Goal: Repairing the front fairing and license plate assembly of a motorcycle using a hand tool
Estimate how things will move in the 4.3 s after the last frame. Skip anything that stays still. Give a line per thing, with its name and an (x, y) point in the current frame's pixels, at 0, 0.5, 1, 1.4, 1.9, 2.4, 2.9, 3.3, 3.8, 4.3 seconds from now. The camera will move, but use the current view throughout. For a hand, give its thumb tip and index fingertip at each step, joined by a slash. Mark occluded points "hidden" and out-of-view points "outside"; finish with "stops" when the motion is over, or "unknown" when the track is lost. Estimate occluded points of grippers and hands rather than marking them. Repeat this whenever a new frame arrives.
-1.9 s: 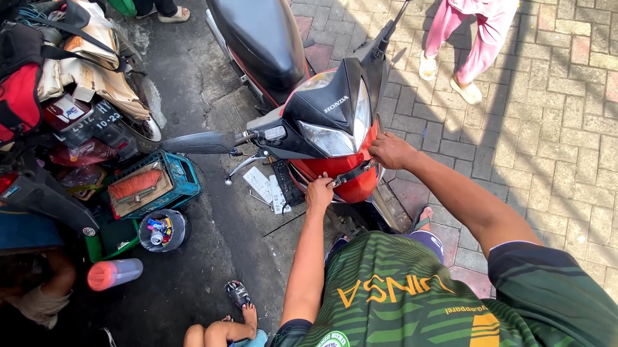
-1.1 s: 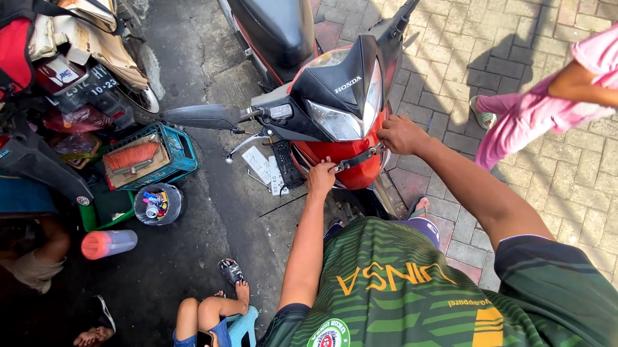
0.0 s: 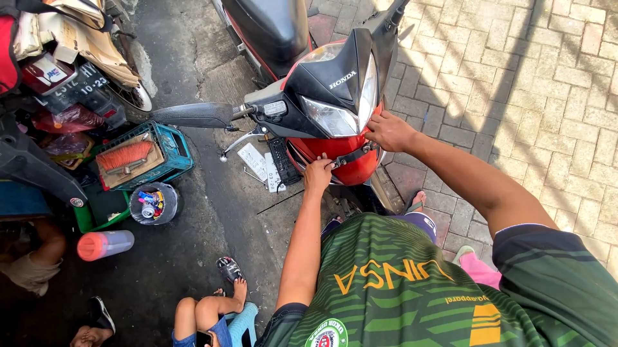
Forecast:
small silver wrench: hidden hidden hidden (381, 132) (363, 171) (369, 163) (383, 119) (379, 138) (375, 160) (380, 157)
left hand: (332, 164)/(332, 161) (332, 164)/(332, 160) (332, 165)/(332, 161) (332, 165)/(330, 161) (332, 165)/(330, 161) (332, 164)/(331, 160) (332, 164)/(332, 160) (332, 163)/(332, 159) (332, 164)/(331, 158) (346, 189)/(335, 187)
right hand: (372, 137)/(370, 135) (373, 136)/(372, 135) (370, 138)/(368, 137) (380, 146)/(380, 142) (365, 167)/(361, 170) (370, 163)/(366, 163) (375, 141)/(378, 139) (374, 138)/(377, 135) (376, 160)/(377, 161) (392, 164)/(385, 163)

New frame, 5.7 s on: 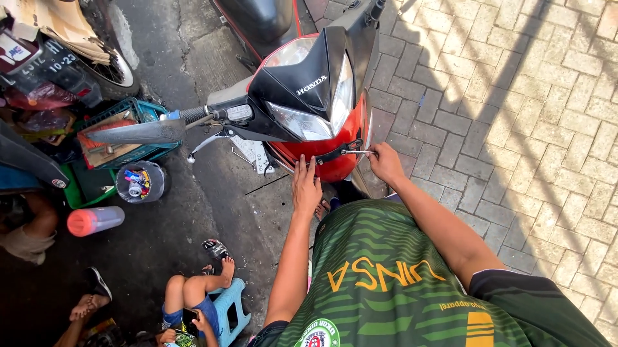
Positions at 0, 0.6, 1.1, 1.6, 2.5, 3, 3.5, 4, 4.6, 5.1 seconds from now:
small silver wrench: (361, 152) (335, 173) (358, 154) (357, 156) (342, 170) (357, 156) (356, 152) (336, 170) (354, 154) (352, 154)
right hand: (366, 155)/(368, 152) (333, 178)/(327, 182) (364, 160)/(362, 159) (363, 159)/(362, 160) (342, 177)/(335, 178) (361, 157)/(362, 167) (359, 154)/(366, 158) (339, 167)/(333, 169) (353, 156)/(355, 160) (349, 155)/(355, 159)

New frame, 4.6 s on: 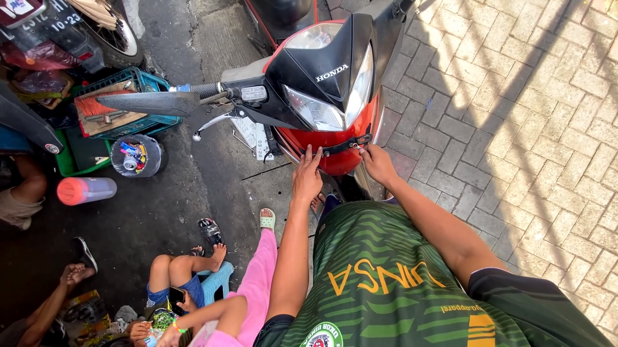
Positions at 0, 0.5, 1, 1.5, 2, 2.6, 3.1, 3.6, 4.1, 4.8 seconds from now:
small silver wrench: (362, 148) (359, 148) (343, 165) (358, 149) (357, 149) (344, 164) (357, 148) (353, 151) (351, 163) (356, 148)
right hand: (360, 150)/(362, 154) (357, 149)/(362, 154) (349, 155)/(340, 160) (359, 149)/(359, 154) (355, 150)/(353, 156) (348, 154)/(340, 158) (357, 148)/(357, 153) (352, 147)/(348, 156) (350, 148)/(342, 158) (353, 149)/(357, 155)

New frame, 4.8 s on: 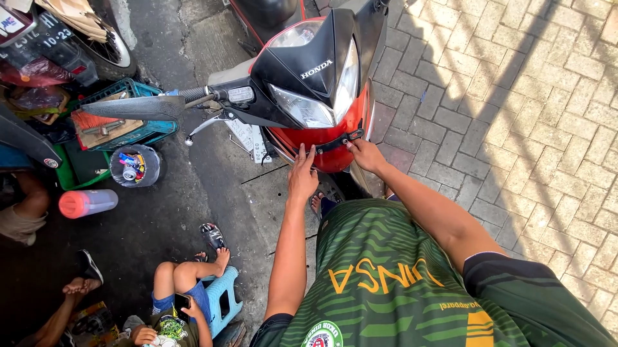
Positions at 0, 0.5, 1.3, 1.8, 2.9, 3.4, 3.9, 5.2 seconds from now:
small silver wrench: (350, 145) (350, 145) (348, 146) (348, 144) (328, 152) (316, 164) (332, 183) (327, 168)
right hand: (347, 146)/(351, 152) (348, 144)/(353, 152) (346, 142)/(344, 152) (347, 142)/(345, 153) (328, 154)/(334, 154) (319, 157)/(312, 164) (333, 182)/(326, 191) (326, 174)/(336, 160)

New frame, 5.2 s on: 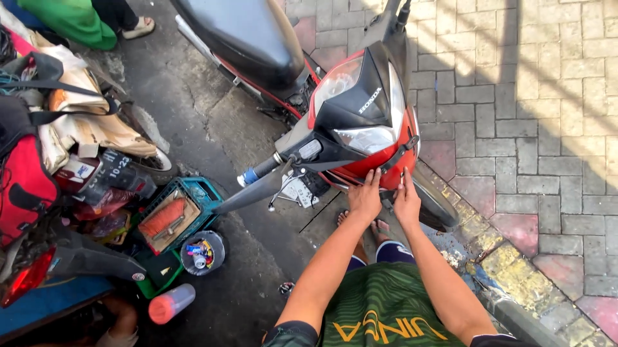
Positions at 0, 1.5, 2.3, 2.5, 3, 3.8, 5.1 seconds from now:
small silver wrench: (403, 180) (398, 172) (389, 165) (389, 168) (391, 171) (391, 171) (402, 175)
right hand: (405, 186)/(407, 170) (400, 175)/(401, 171) (389, 170)/(391, 166) (389, 169)/(392, 167) (391, 171)/(391, 171) (392, 172)/(393, 168) (399, 174)/(399, 171)

